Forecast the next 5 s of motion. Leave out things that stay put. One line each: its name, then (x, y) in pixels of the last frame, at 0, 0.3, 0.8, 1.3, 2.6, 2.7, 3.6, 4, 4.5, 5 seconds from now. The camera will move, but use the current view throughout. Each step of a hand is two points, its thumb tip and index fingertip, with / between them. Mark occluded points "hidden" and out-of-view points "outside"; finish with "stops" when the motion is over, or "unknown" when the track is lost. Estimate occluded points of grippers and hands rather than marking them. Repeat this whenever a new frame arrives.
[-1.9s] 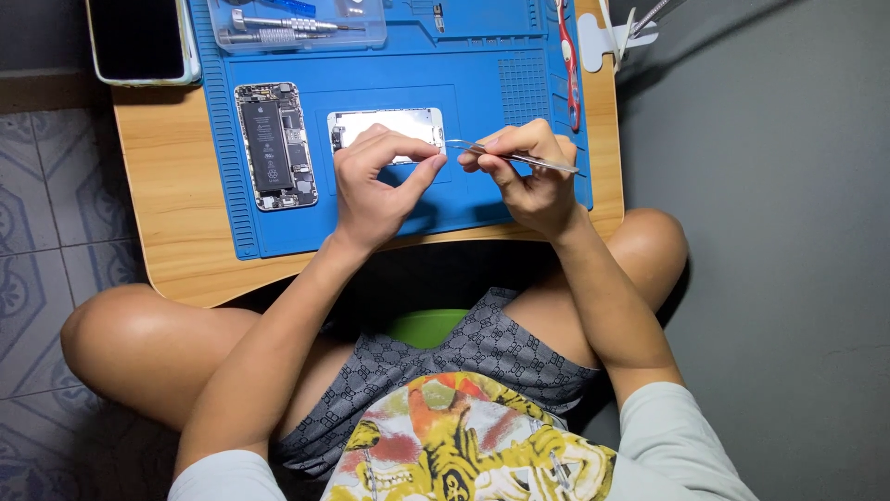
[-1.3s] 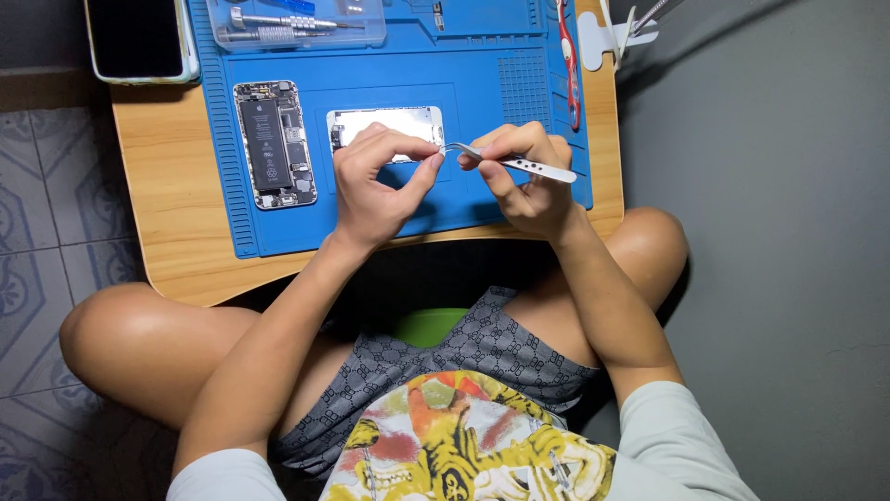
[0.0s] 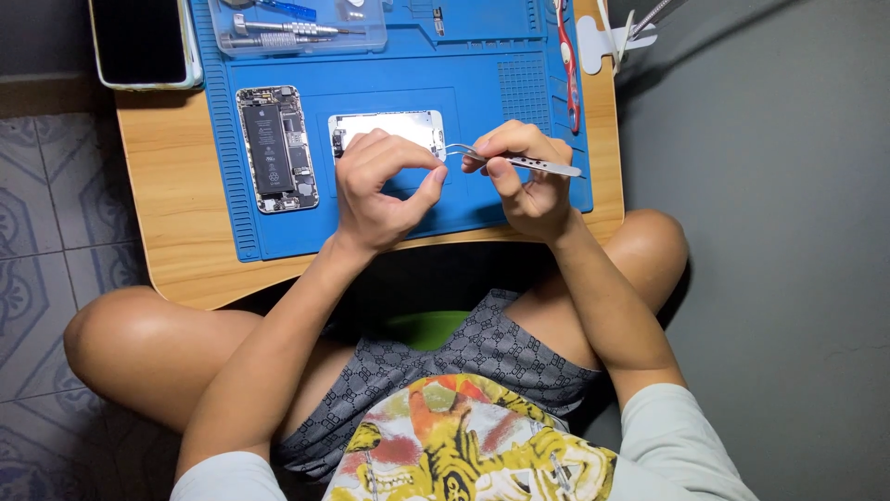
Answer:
curved metal tweezers: (517, 161) (518, 160) (517, 167) (517, 174) (517, 146) (518, 144) (510, 144) (507, 141) (565, 102) (558, 141)
left hand: (446, 163)/(441, 169) (443, 159)/(445, 163) (445, 162)/(448, 163) (442, 158)/(445, 157) (444, 161)/(450, 168) (443, 162)/(451, 169) (442, 159)/(448, 160) (436, 148)/(439, 146) (460, 193)/(454, 156) (484, 194)/(492, 157)
right hand: (490, 158)/(480, 156) (493, 161)/(484, 157) (500, 169)/(491, 163) (471, 165)/(478, 165) (489, 139)/(482, 155) (490, 138)/(480, 154) (486, 138)/(479, 155) (484, 134)/(477, 148) (548, 90)/(540, 99) (543, 131)/(536, 141)

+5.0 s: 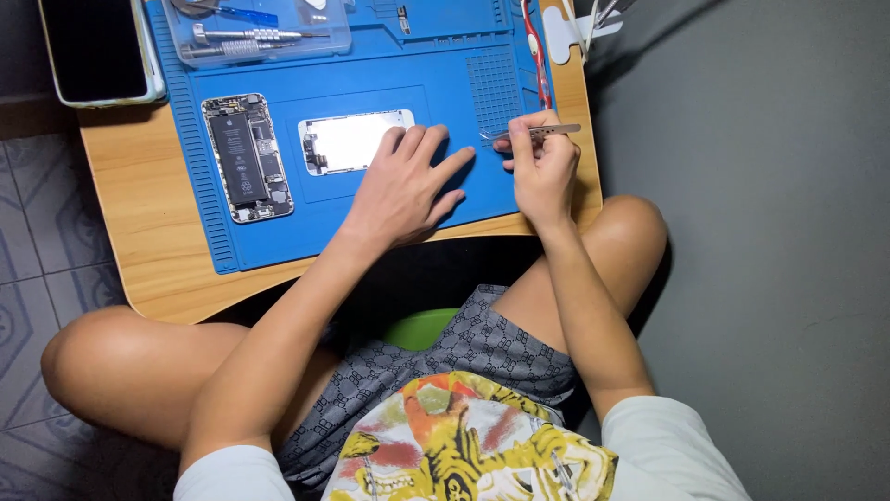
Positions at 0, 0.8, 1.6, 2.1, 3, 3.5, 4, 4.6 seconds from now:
curved metal tweezers: (533, 131) (525, 133) (511, 145) (506, 148) (505, 151) (504, 152) (504, 149) (515, 41)
left hand: (464, 189)/(469, 151) (462, 188)/(454, 141) (447, 181)/(442, 146) (445, 181)/(438, 147) (445, 179)/(439, 148) (445, 180)/(439, 147) (445, 180)/(439, 146) (419, 169)/(395, 126)
right hand: (517, 122)/(511, 133) (505, 127)/(505, 127) (488, 141)/(491, 142) (487, 142)/(486, 146) (485, 145)/(484, 148) (485, 145)/(483, 148) (484, 143)/(483, 144) (494, 36)/(495, 42)

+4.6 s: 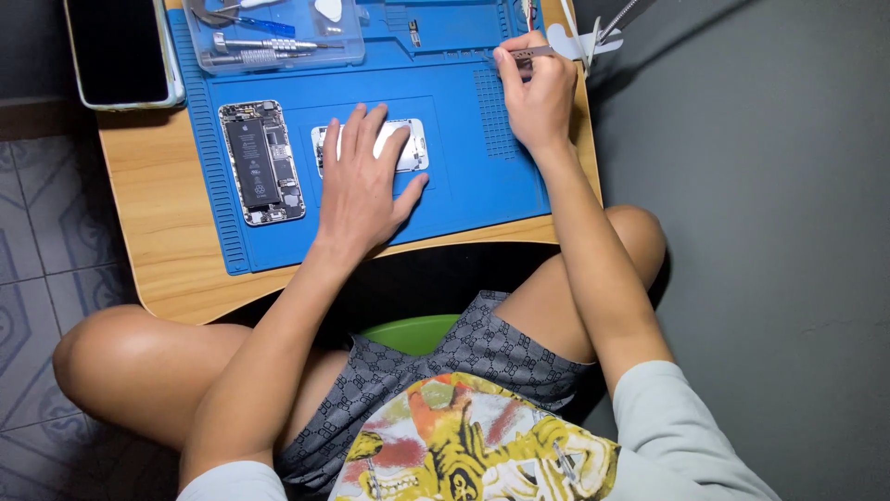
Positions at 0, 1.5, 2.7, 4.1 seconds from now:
curved metal tweezers: (520, 54) (517, 76) (467, 135) (480, 56)
small metal bracket: (416, 143) (416, 143) (419, 144) (439, 68)
right hand: (500, 49)/(501, 55) (491, 75)/(488, 83) (449, 131)/(445, 138) (463, 55)/(460, 64)

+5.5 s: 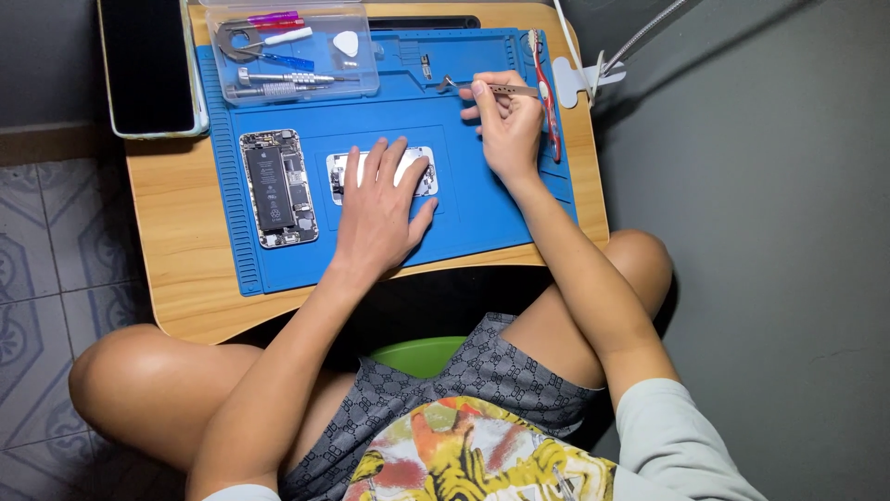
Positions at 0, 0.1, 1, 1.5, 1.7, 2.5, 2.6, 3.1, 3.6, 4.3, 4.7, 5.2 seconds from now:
curved metal tweezers: (494, 89) (487, 90) (491, 89) (499, 132) (475, 159) (468, 166) (469, 166) (495, 146) (516, 116) (516, 118) (514, 122) (510, 127)
silver metal shield plate: (384, 174) (384, 174) (384, 174) (384, 174) (384, 174) (384, 174) (384, 174) (388, 174) (394, 169) (328, 128) (377, 184) (382, 168)
left hand: (435, 199)/(423, 164) (434, 199)/(422, 163) (433, 198)/(422, 162) (404, 199)/(390, 151) (398, 198)/(392, 154) (396, 199)/(392, 152) (396, 200)/(393, 150) (391, 199)/(395, 151) (397, 194)/(401, 148) (352, 150)/(324, 91) (393, 210)/(395, 152) (382, 213)/(379, 127)
right hand: (477, 82)/(474, 79) (472, 84)/(469, 79) (476, 84)/(476, 87) (483, 122)/(473, 125) (465, 153)/(454, 149) (456, 162)/(447, 159) (456, 161)/(448, 158) (489, 139)/(483, 142) (515, 133)/(507, 132) (513, 122)/(511, 112) (442, 169)/(445, 126) (406, 193)/(411, 161)

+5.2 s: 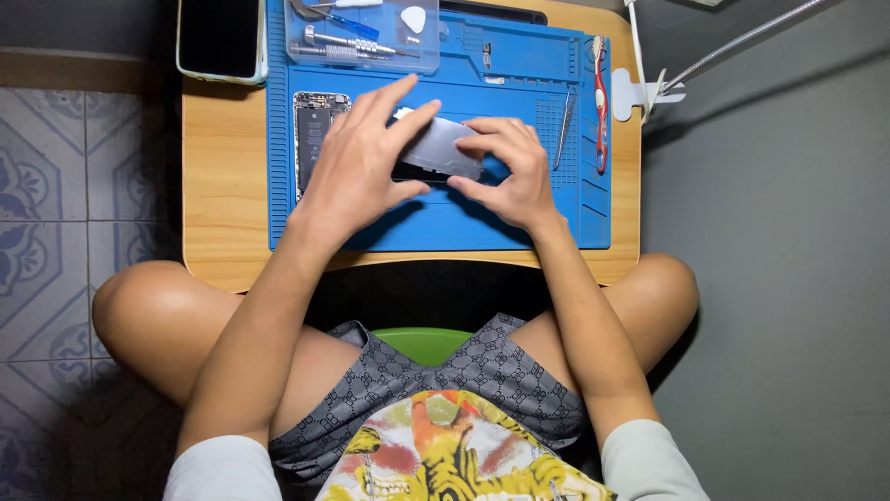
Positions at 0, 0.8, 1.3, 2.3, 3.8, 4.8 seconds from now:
opened phone body: (316, 136) (316, 136) (316, 136) (316, 155) (435, 177) (431, 174)
black phone battery: (310, 146) hidden hidden (313, 150) (424, 171) (423, 173)
white phone screen assembly: (428, 167) (426, 158) (422, 159) (420, 160) (508, 161) (519, 142)
silver metal shield plate: (439, 145) (429, 155) (422, 156) (422, 157) (508, 160) (516, 153)
left hand: (419, 194)/(434, 107) (370, 157)/(374, 148) (360, 154)/(368, 149) (331, 146)/(284, 159) (441, 206)/(417, 130) (425, 238)/(405, 143)
right hand: (448, 178)/(458, 147) (447, 184)/(455, 151) (438, 186)/(442, 153) (435, 184)/(436, 142) (526, 137)/(554, 119) (437, 149)/(437, 140)

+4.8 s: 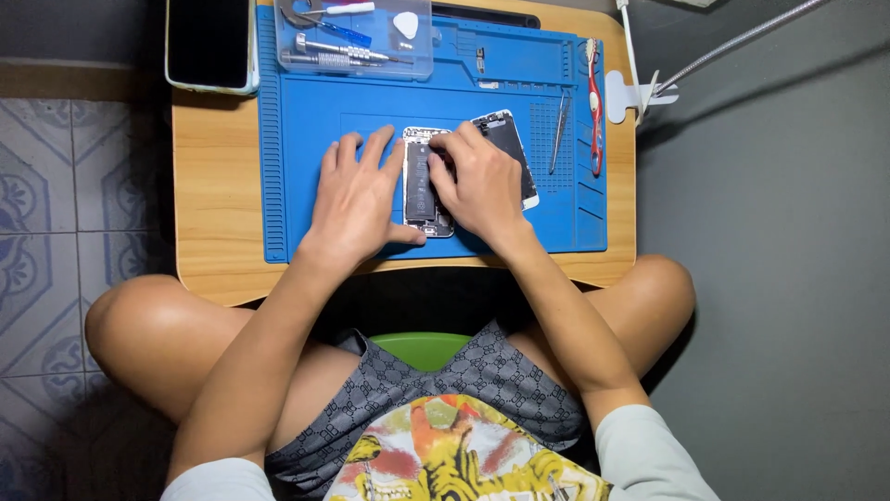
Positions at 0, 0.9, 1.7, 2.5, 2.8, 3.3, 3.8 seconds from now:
black phone battery: (419, 181) (422, 184) (423, 187) (438, 179) (446, 173) (450, 141) (556, 69)
left hand: (422, 244)/(400, 149) (429, 245)/(404, 148) (430, 242)/(412, 143) (438, 209)/(423, 138) (424, 171)/(422, 148) (432, 156)/(422, 145) (450, 165)/(423, 124)
right hand: (432, 156)/(432, 146) (422, 141)/(439, 149) (423, 131)/(441, 145) (443, 146)/(441, 131) (446, 140)/(456, 116) (491, 147)/(493, 138) (587, 80)/(592, 71)

